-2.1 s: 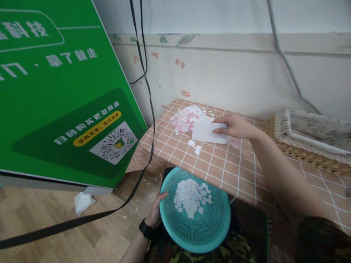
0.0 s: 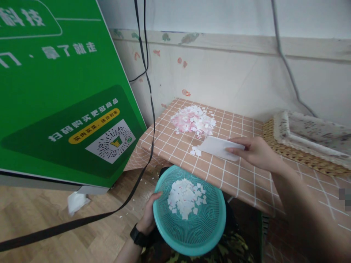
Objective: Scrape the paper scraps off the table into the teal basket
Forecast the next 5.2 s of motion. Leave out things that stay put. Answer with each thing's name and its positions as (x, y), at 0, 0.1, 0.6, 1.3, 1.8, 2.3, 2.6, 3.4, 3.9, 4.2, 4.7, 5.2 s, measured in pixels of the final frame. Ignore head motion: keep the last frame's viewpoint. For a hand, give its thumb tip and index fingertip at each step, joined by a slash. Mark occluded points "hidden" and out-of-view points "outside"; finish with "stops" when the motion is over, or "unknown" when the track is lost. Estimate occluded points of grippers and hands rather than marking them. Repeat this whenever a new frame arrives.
teal plastic basket: (189, 210) (189, 210) (185, 208) (181, 202) stops
white scraper card: (220, 148) (220, 153) (210, 160) (209, 160) (199, 163) (196, 170) (210, 156) (213, 155) (216, 152) (212, 154) (212, 157) (215, 158)
small clump of white paper scraps: (195, 151) (196, 151) (194, 153) (192, 156) (190, 160) (194, 153) stops
left hand: (163, 192)/(168, 194) (162, 192)/(167, 193) (159, 189)/(163, 190) (156, 186)/(161, 185) (155, 184)/(161, 181) (156, 189)/(162, 185) stops
right hand: (229, 148)/(223, 144) (230, 156)/(223, 151) (219, 165)/(211, 158) (220, 166)/(214, 157) (212, 165)/(204, 157) (210, 181)/(200, 170) (220, 167)/(215, 157) (225, 163)/(219, 155) (231, 156)/(222, 151) (228, 156)/(219, 151) (227, 159)/(218, 155) (229, 162)/(222, 155)

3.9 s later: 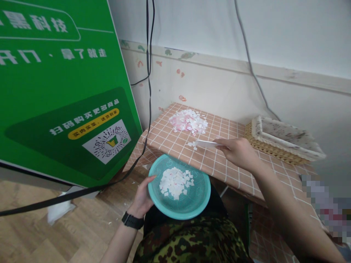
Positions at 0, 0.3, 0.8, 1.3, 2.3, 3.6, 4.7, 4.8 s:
teal plastic basket: (179, 187) (179, 188) (179, 187) (179, 187) (177, 187) (165, 183) (169, 183) (170, 183)
white scraper card: (209, 144) (206, 146) (206, 148) (208, 149) (207, 153) (210, 150) (204, 144) (205, 141)
left hand: (157, 177)/(161, 175) (157, 178)/(161, 175) (157, 177)/(161, 175) (156, 177)/(161, 175) (155, 177)/(160, 175) (145, 179)/(149, 174) (148, 177)/(152, 173) (149, 177)/(153, 174)
right hand: (220, 146)/(213, 143) (218, 147)/(211, 144) (217, 149)/(210, 146) (219, 150)/(213, 146) (220, 154)/(212, 152) (219, 151)/(214, 151) (213, 147)/(209, 144) (214, 146)/(210, 144)

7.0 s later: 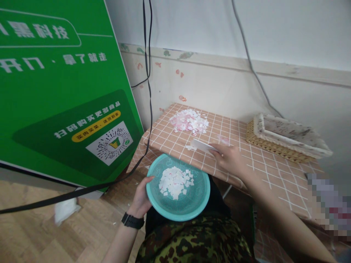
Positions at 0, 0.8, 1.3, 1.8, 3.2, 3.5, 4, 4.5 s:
white scraper card: (204, 147) (201, 148) (209, 146) (206, 145) (209, 142) (204, 138) (205, 141) (206, 139)
right hand: (213, 150)/(209, 147) (212, 151)/(207, 147) (218, 149)/(213, 145) (215, 148)/(210, 144) (217, 142)/(214, 138) (211, 140)/(207, 136) (213, 142)/(210, 138) (215, 141)/(211, 137)

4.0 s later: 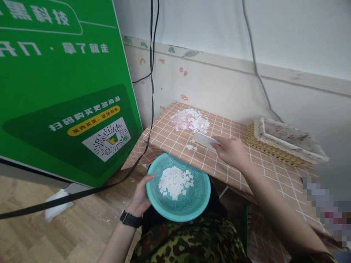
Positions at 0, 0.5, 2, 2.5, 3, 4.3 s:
white scraper card: (206, 141) (208, 139) (205, 139) (211, 140) (214, 145) (210, 150)
right hand: (215, 143)/(211, 139) (217, 142)/(213, 138) (214, 142)/(210, 139) (221, 140)/(216, 139) (224, 148)/(221, 145) (218, 155)/(214, 151)

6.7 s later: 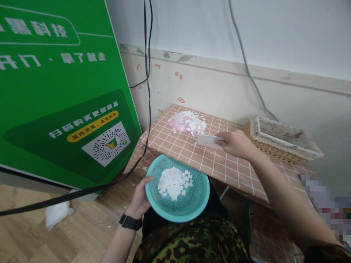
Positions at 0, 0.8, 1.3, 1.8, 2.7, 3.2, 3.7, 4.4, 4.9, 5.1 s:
right hand: (220, 140)/(215, 140) (218, 139)/(214, 137) (218, 140)/(216, 141) (219, 141)/(215, 139) (220, 137)/(216, 137) (218, 138)/(215, 138) (215, 139)/(211, 138) (215, 141)/(211, 141) (211, 142)/(208, 143) (213, 140)/(210, 141)

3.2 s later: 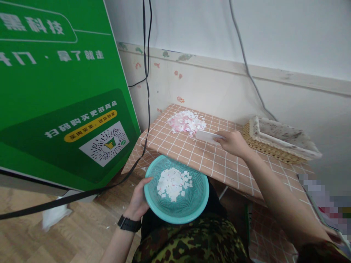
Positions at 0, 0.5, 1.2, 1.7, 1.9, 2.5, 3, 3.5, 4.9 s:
teal plastic basket: (176, 189) (176, 189) (176, 189) (176, 190) (176, 190) (177, 189) (169, 186) (160, 184) (177, 194)
white scraper card: (208, 137) (205, 138) (205, 141) (202, 143) (203, 142) (203, 141) (203, 144) (216, 152) (202, 129)
left hand: (154, 179)/(159, 177) (153, 179)/(158, 176) (153, 179)/(158, 176) (153, 178)/(159, 176) (153, 178)/(159, 176) (154, 178)/(158, 176) (147, 178)/(151, 177) (139, 178)/(143, 175) (155, 184)/(158, 186)
right hand: (218, 138)/(215, 138) (214, 139)/(210, 138) (214, 142)/(210, 141) (211, 142)/(208, 143) (212, 141)/(210, 141) (212, 140)/(208, 141) (212, 143)/(208, 144) (223, 151)/(219, 153) (210, 129)/(206, 130)

